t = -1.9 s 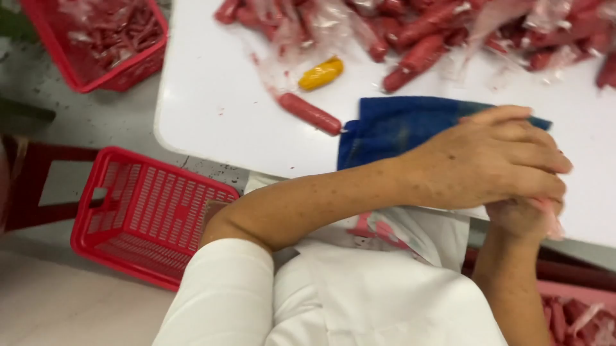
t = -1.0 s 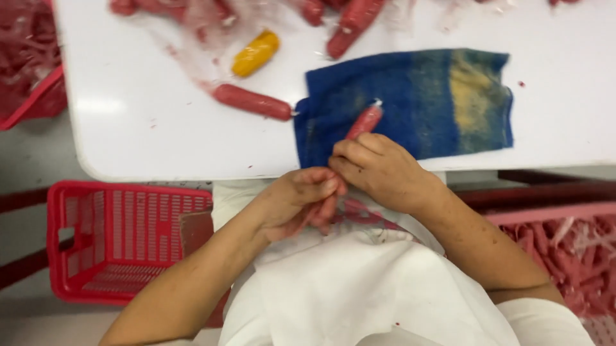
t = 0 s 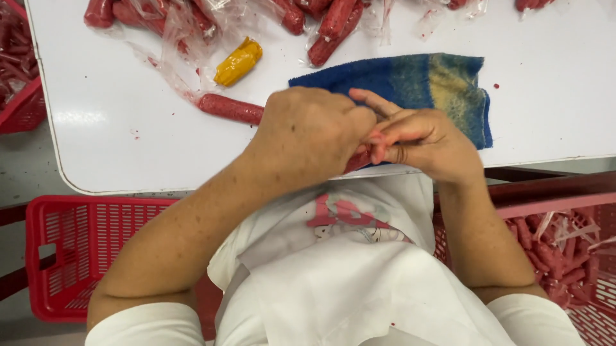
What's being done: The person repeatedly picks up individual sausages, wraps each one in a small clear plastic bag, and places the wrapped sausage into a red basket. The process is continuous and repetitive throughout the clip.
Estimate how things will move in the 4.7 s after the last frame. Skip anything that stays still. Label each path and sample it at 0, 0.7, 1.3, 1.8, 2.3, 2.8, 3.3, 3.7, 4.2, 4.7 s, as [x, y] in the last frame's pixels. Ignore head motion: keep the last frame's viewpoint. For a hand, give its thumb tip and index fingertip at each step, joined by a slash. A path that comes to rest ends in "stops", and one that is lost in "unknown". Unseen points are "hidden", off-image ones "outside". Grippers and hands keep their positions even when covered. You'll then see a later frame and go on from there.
yellow tape-wrapped tool: [238, 62] [238, 62] [238, 62] [278, 83] [325, 109] [334, 94] [343, 79] [298, 69] [253, 58] [253, 58]
short red sausage in plastic casing: [357, 160] [346, 130] [354, 125] [343, 121] [387, 73] [391, 85] [394, 81] [420, 43] [423, 91] hidden
left hand: [373, 134]/[346, 136] [371, 131]/[341, 109] [368, 107]/[372, 92] [300, 37]/[298, 21] [338, 135]/[346, 10] [360, 130]/[398, 49] [362, 76]/[335, 1] [407, 105]/[415, 88] [333, 125]/[353, 153] [343, 137]/[355, 146]
right hand: [378, 155]/[375, 152] [356, 124]/[345, 108] [358, 109]/[387, 90] [352, 78]/[337, 90] [405, 52]/[403, 17] [397, 61]/[397, 25] [403, 60]/[391, 41] [410, 41]/[396, 20] [426, 107]/[401, 98] unknown

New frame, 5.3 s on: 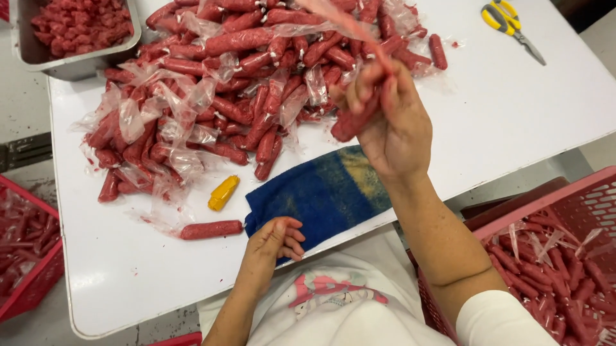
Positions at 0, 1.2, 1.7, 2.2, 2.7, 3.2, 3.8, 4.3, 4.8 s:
short red sausage in plastic casing: [358, 113] [270, 225] [275, 214] [267, 206] [198, 225] [124, 244] stops
red sausage in plastic casing: [211, 230] [211, 230] [211, 230] [211, 230] [211, 230] [229, 213] [266, 207] [263, 199] [283, 222]
left hand: [282, 221]/[300, 226] [300, 224]/[309, 232] [273, 202]/[271, 217] [261, 181]/[268, 174] [186, 217]/[183, 193] [102, 278]/[97, 268] [234, 215]/[257, 238] [287, 208]/[258, 181] [297, 226]/[287, 229]
right hand: [386, 85]/[371, 80] [306, 209]/[304, 205] [300, 216]/[298, 213] [299, 191]/[284, 174] [285, 192]/[282, 190] [222, 191]/[222, 191] [289, 219]/[282, 215] [275, 186]/[260, 181] [306, 207]/[293, 201]

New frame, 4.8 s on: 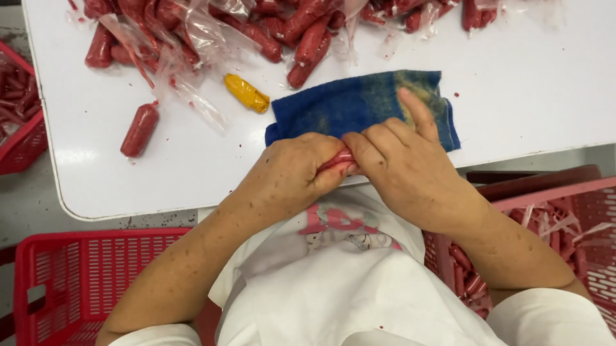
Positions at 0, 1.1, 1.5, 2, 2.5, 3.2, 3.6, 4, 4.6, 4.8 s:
red sausage in plastic casing: [337, 160] [216, 193] [214, 222] [227, 127] [272, 148] [284, 122] [297, 144] [315, 113] [321, 167] [468, 200]
red sausage in plastic casing: hidden hidden hidden hidden [290, 5] [290, 5] [290, 5] [290, 5] [290, 5] [298, 39]
left hand: [352, 169]/[336, 168] [296, 196]/[294, 122] [257, 215]/[267, 209] [251, 102]/[268, 95] [260, 148]/[290, 160] [327, 136]/[338, 146] [323, 133]/[312, 129] [331, 149]/[317, 121] [310, 100]/[315, 102] [307, 7]/outside
right hand: [370, 148]/[353, 135] [360, 71]/[315, 75] unknown

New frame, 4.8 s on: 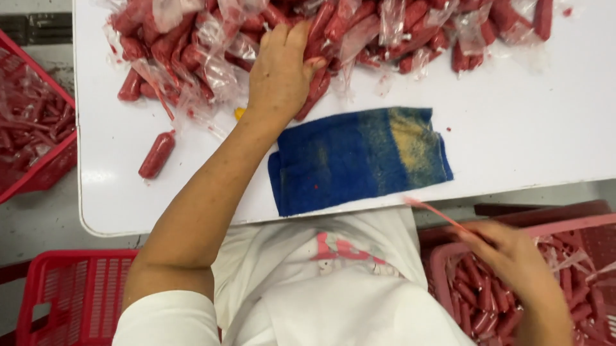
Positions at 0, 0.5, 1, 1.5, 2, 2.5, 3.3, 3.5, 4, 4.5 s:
red sausage in plastic casing: [318, 87] [331, 151] [330, 167] [328, 175] [321, 149] [302, 207] [345, 170] [338, 176] [346, 148] [341, 174]
left hand: [329, 64]/[314, 35] [337, 153]/[347, 138] [336, 173]/[334, 178] [337, 190]/[347, 136] [333, 162]/[329, 98] [290, 196]/[293, 181] [297, 194]/[319, 204] [323, 223]/[329, 233] [364, 188]/[360, 190] [355, 187]/[327, 172]
right hand: [457, 235]/[459, 225] [349, 165]/[352, 111] [398, 174]/[383, 168] [338, 175]/[327, 178] [321, 145]/[325, 136] outside [331, 195]/[325, 193] [339, 205]/[327, 203] [355, 170]/[356, 166] [355, 181]/[334, 168]

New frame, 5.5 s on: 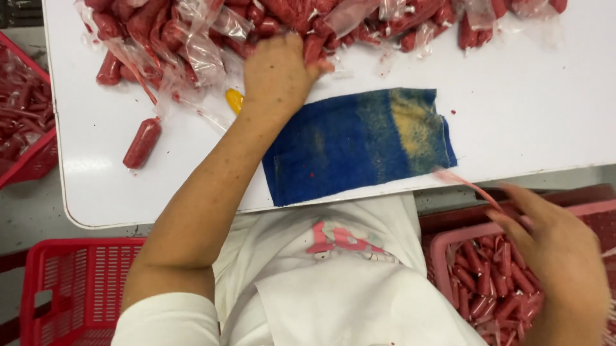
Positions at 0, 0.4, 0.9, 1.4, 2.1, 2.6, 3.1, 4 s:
red sausage in plastic casing: [314, 50] [318, 122] [331, 174] [318, 184] [128, 221] [93, 167] [337, 188] [337, 241]
left hand: [333, 65]/[294, 52] [315, 142]/[308, 135] [351, 181]/[345, 176] [353, 196]/[354, 150] [246, 228]/[251, 176] [213, 170]/[215, 160] [233, 268]/[299, 250] [355, 213]/[336, 208]
right hand: [490, 214]/[508, 189] [378, 164]/[351, 124] [396, 158]/[390, 140] [353, 168]/[342, 168] [284, 122]/[283, 91] [257, 176]/[228, 164] [355, 173]/[350, 189] [347, 220]/[345, 222]

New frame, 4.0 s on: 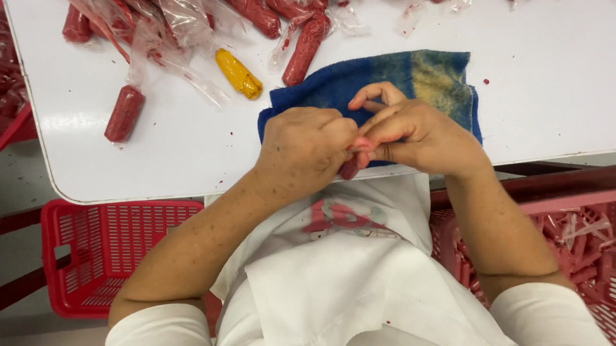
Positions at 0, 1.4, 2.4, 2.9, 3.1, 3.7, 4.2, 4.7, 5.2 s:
red sausage in plastic casing: [352, 163] [360, 144] [353, 87] [372, 120] [380, 91] [363, 108] [421, 167] hidden hidden
red sausage in plastic casing: [305, 49] [305, 49] [305, 49] [305, 49] [305, 49] [305, 49] [305, 49] [355, 56] [367, 112]
left hand: [370, 146]/[349, 142] [429, 38]/[410, 65] [351, 108]/[353, 115] [392, 123]/[366, 108] [385, 137]/[377, 108] [373, 29]/[397, 4] [420, 170]/[418, 167] [352, 82]/[340, 59] [365, 63]/[389, 54]
right hand: [360, 156]/[358, 159] [361, 135]/[356, 131] [380, 113]/[373, 115] [384, 130]/[369, 112] [378, 91]/[379, 86] [369, 99]/[356, 95] [404, 173]/[408, 168] [429, 209]/[409, 181] [364, 83]/[352, 101]

